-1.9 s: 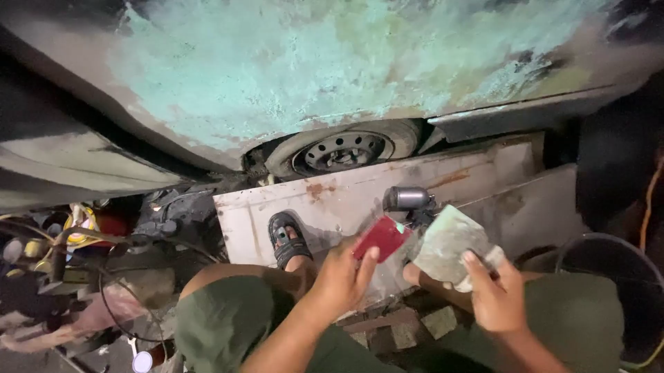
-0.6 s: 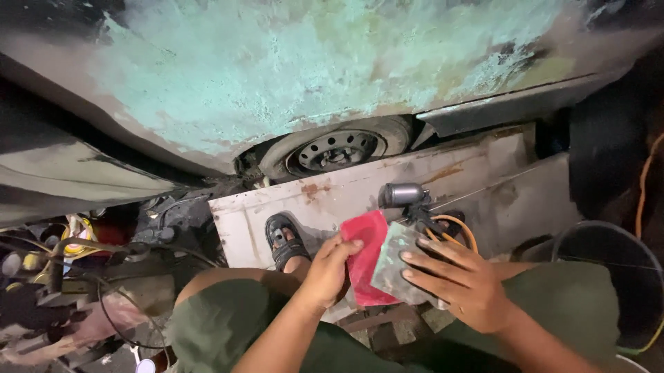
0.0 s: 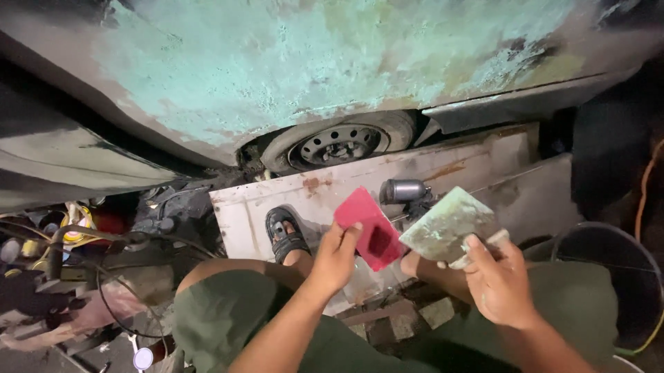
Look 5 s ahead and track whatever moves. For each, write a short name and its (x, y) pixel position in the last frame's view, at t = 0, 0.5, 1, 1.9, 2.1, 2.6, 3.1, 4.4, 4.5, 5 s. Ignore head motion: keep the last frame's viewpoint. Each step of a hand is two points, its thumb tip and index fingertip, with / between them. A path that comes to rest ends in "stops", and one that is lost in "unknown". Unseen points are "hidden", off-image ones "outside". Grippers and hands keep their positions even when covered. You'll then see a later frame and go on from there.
red plastic spreader: (368, 229) (381, 244) (416, 241) (343, 207) (377, 219) (382, 241) (366, 221) (380, 241) (376, 236) (366, 234)
metal putty scraper: (452, 228) (421, 222) (452, 213) (444, 229) (432, 218) (442, 209) (427, 237) (440, 262) (437, 260) (419, 236)
left hand: (356, 224)/(354, 238) (367, 240)/(377, 223) (383, 255)/(427, 243) (330, 212)/(343, 203) (374, 230)/(371, 238) (382, 240)/(372, 249) (350, 218)/(356, 209) (371, 236)/(376, 232) (367, 233)/(374, 231) (381, 244)/(375, 248)
right hand: (473, 241)/(460, 238) (426, 221)/(427, 223) (473, 251)/(454, 219) (454, 243)/(473, 259) (438, 223)/(432, 216) (459, 221)/(458, 212) (452, 254)/(437, 239) (468, 279)/(441, 280) (472, 275)/(441, 276) (462, 252)/(446, 228)

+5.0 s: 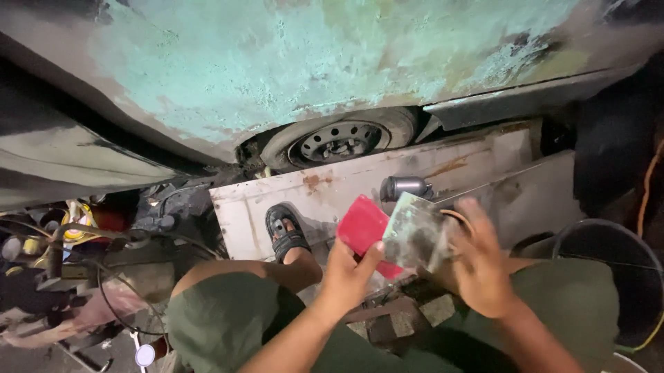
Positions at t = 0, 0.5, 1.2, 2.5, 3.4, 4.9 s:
red plastic spreader: (366, 232) (354, 227) (381, 243) (384, 246) (373, 230) (368, 236)
metal putty scraper: (419, 234) (453, 209) (422, 240) (426, 241) (427, 264) (419, 240)
left hand: (381, 243)/(375, 247) (351, 229)/(359, 234) (373, 238)/(377, 233) (377, 239)/(377, 231) (367, 231)/(370, 236) (352, 225)/(361, 213)
right hand: (463, 251)/(446, 226) (464, 230)/(466, 222) (422, 261)/(411, 244) (433, 259)/(420, 273) (432, 266)/(432, 280) (457, 255)/(426, 239)

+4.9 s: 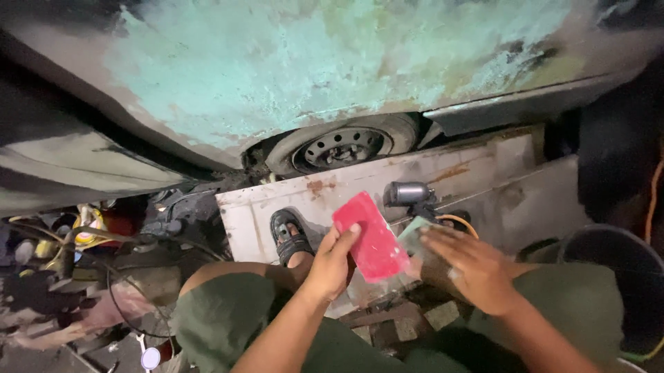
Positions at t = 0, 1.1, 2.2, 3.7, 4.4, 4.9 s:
red plastic spreader: (370, 237) (381, 232) (355, 179) (368, 32) (345, 167) (371, 46)
metal putty scraper: (420, 241) (439, 159) outside (440, 170) (391, 14) (428, 213)
left hand: (355, 226)/(363, 215) (378, 223)/(375, 232) (339, 174)/(342, 176) (357, 23)/(334, 28) (333, 165)/(340, 168) (345, 52)/(352, 54)
right hand: (458, 256)/(426, 240) (445, 162)/(444, 161) outside (447, 175)/(446, 140) (390, 57)/(371, 17) (435, 223)/(427, 201)

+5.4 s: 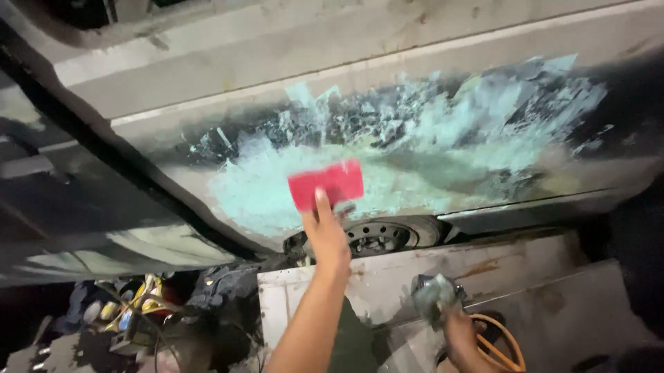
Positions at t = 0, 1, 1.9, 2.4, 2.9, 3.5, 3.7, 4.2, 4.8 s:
red plastic spreader: (326, 185) (291, 176) (323, 203) (338, 266) (307, 213) (344, 271) (387, 305) (374, 352) (381, 280)
metal putty scraper: (436, 298) (384, 170) (376, 196) (393, 250) (359, 197) (407, 278) (422, 285) (394, 346) (428, 287)
left hand: (319, 193)/(313, 185) (283, 182)/(283, 180) (328, 215)/(327, 196) (335, 268)/(332, 264) (307, 213)/(308, 216) (341, 279)/(343, 284) (381, 317)/(378, 303) (362, 329)/(368, 325) (375, 296)/(380, 281)
right hand: (447, 318)/(442, 303) (403, 160)/(410, 170) (368, 206)/(360, 191) (391, 255)/(396, 249) (370, 189)/(374, 188) (414, 280)/(418, 275) (426, 289)/(455, 276) outside/(388, 351) (437, 297)/(442, 286)

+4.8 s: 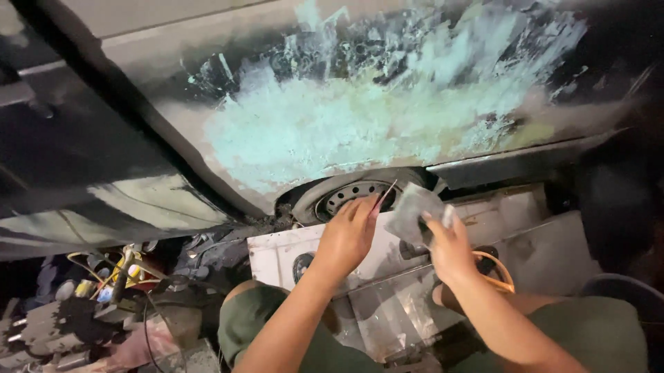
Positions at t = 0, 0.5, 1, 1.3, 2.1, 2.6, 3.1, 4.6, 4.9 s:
red plastic spreader: (382, 198) (362, 238) (370, 229) (324, 202) (379, 239) (375, 248) (366, 226) (380, 237) (368, 235)
metal putty scraper: (419, 216) (415, 173) (402, 223) (408, 242) (412, 216) (397, 239) (417, 241) (413, 250) (418, 240)
left hand: (377, 213)/(381, 199) (360, 224)/(358, 228) (368, 213)/(358, 203) (307, 200)/(305, 190) (378, 245)/(376, 239) (358, 226)/(362, 220) (362, 232)/(363, 223) (361, 236)/(363, 224) (356, 231)/(361, 242)
right hand: (428, 222)/(433, 213) (419, 180)/(415, 174) (417, 247)/(392, 229) (419, 250)/(414, 241) (419, 211)/(436, 210) (421, 242)/(398, 235) (422, 240)/(425, 242) (421, 251)/(414, 239) (415, 242)/(419, 239)

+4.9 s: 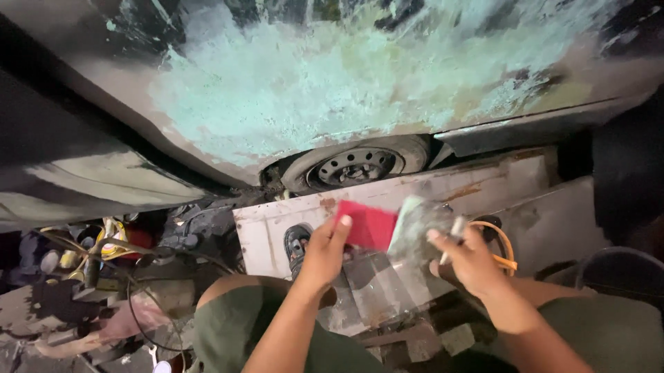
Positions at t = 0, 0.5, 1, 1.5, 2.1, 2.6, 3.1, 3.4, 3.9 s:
red plastic spreader: (366, 226) (386, 226) (379, 223) (376, 224) (371, 226) (376, 222) (384, 255) (376, 246) (351, 223)
metal putty scraper: (424, 230) (434, 223) (430, 219) (408, 226) (407, 236) (421, 242) (448, 196) (404, 241) (439, 256)
left hand: (351, 223)/(358, 232) (378, 238)/(380, 241) (372, 230)/(372, 241) (377, 264)/(373, 253) (364, 220)/(365, 214) (364, 223)/(372, 232) (372, 241)/(381, 245) (373, 225)/(382, 224) (338, 215)/(343, 203)
right hand: (421, 234)/(425, 229) (440, 225)/(446, 226) (432, 225)/(438, 228) (417, 226)/(418, 234) (413, 232)/(412, 232) (430, 244)/(428, 239) (451, 207)/(471, 227) (431, 259)/(401, 242) (442, 264)/(434, 252)

